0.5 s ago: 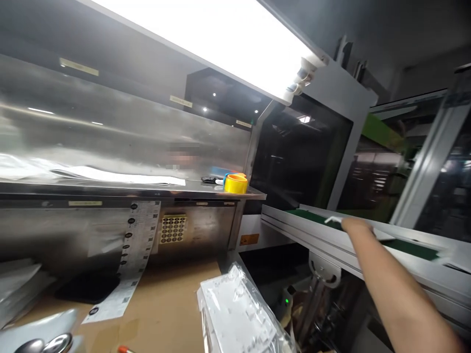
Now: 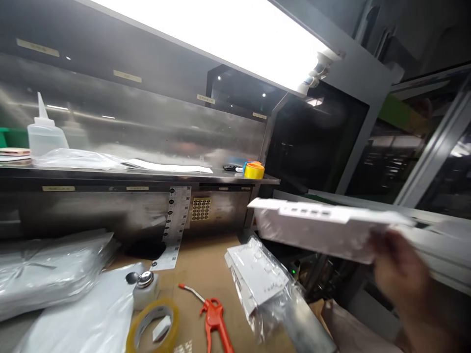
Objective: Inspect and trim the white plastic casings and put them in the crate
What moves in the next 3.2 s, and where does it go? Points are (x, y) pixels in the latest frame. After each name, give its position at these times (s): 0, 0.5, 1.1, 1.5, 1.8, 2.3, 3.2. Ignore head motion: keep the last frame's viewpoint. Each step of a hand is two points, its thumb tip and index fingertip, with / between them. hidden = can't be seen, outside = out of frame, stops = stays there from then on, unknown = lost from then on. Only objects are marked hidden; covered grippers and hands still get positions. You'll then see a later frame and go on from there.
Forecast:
white plastic casing: (324, 227) outside outside outside outside outside outside
right hand: (371, 235)/(369, 232) outside outside outside outside outside outside

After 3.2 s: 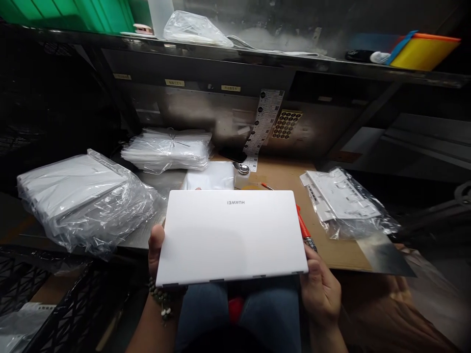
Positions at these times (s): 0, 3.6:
white plastic casing: (232, 236) (216, 251)
left hand: (147, 219)/(188, 203) (191, 271)/(170, 216)
right hand: (307, 262)/(297, 243) (278, 257)/(278, 242)

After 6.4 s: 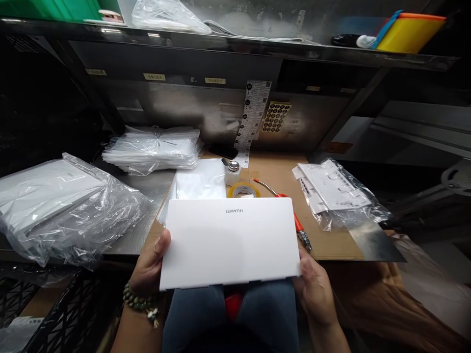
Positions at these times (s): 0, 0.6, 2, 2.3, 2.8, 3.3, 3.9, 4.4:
white plastic casing: (231, 241) (220, 238) (170, 225) (168, 220) (171, 205) (177, 206) (182, 212) (178, 221)
small white wipe: (248, 198) (248, 198) hidden (240, 172) (229, 165) (145, 232) (134, 275) (241, 222)
left hand: (167, 228)/(190, 227) (193, 236)/(189, 228) (122, 244)/(141, 215) (124, 240)/(138, 213) (131, 222)/(157, 198) (158, 221)/(157, 188) (168, 228)/(149, 190) (125, 241)/(142, 198)
right hand: (300, 258)/(281, 245) (277, 247)/(268, 236) (243, 196)/(248, 196) (241, 174)/(243, 173) (236, 164)/(237, 167) (187, 225)/(181, 223) (182, 267)/(163, 265) (255, 227)/(248, 221)

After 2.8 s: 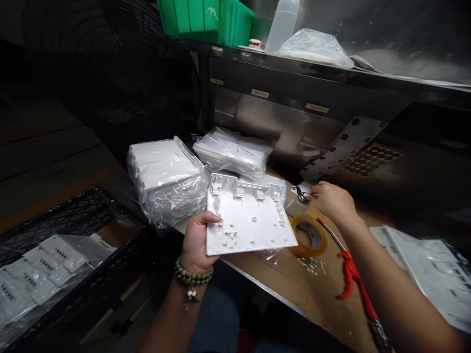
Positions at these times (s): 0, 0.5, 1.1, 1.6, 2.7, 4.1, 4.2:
white plastic casing: (247, 216) (259, 222) (265, 233) (250, 235) (260, 273) (301, 300) (300, 296)
small white wipe: (306, 196) (271, 258) (252, 295) (337, 284) (364, 257) (340, 251) (362, 246)
left hand: (220, 220)/(231, 201) (247, 233)/(239, 194) (258, 247)/(236, 194) (214, 237)/(225, 197) (221, 274)/(239, 231) (284, 315)/(273, 238) (276, 307)/(269, 236)
right hand: (309, 195)/(308, 198) (279, 255)/(273, 250) (264, 299)/(256, 291) (342, 293)/(338, 282) (369, 263)/(367, 256) (353, 262)/(350, 252) (370, 256)/(367, 247)

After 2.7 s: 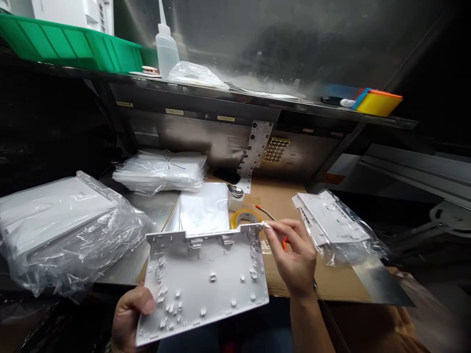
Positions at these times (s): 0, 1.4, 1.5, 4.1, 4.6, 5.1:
white plastic casing: (205, 280) (236, 284) (235, 281) outside outside (176, 318)
red air blow gun: (284, 242) (284, 242) (284, 242) hidden outside (286, 223)
small white wipe: (265, 226) (248, 228) (263, 218) (244, 223) stops
left hand: (158, 305)/(178, 249) (217, 307)/(212, 241) (209, 305)/(208, 240) outside unknown
right hand: (271, 229)/(267, 224) (255, 233)/(252, 227) (267, 223)/(265, 217) unknown

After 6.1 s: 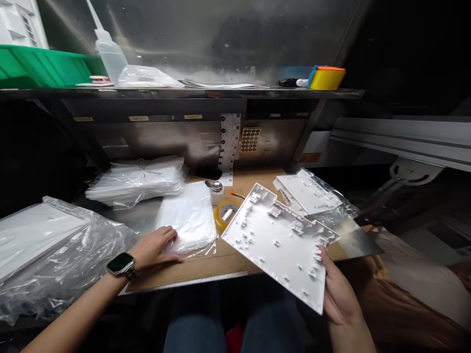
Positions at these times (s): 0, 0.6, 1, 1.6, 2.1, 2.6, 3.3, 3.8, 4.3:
white plastic casing: (280, 244) (289, 251) (286, 249) (171, 304) (200, 295) (216, 293) hidden hidden (196, 306)
clear plastic bag: (190, 220) (190, 220) (188, 220) (189, 218) (200, 231) (221, 238) (240, 240) (229, 241) (137, 303)
left hand: (183, 254)/(175, 244) (176, 249)/(176, 241) (169, 233)/(162, 232) (208, 245)/(198, 241) (200, 233)/(206, 227) (209, 243)/(217, 244) (228, 229)/(234, 215) (211, 229)/(223, 209) outside/(150, 321)
right hand: (316, 246)/(302, 240) (319, 251)/(310, 247) (312, 252)/(304, 248) (216, 252)/(205, 255) (235, 251)/(226, 254) (248, 252)/(240, 256) unknown

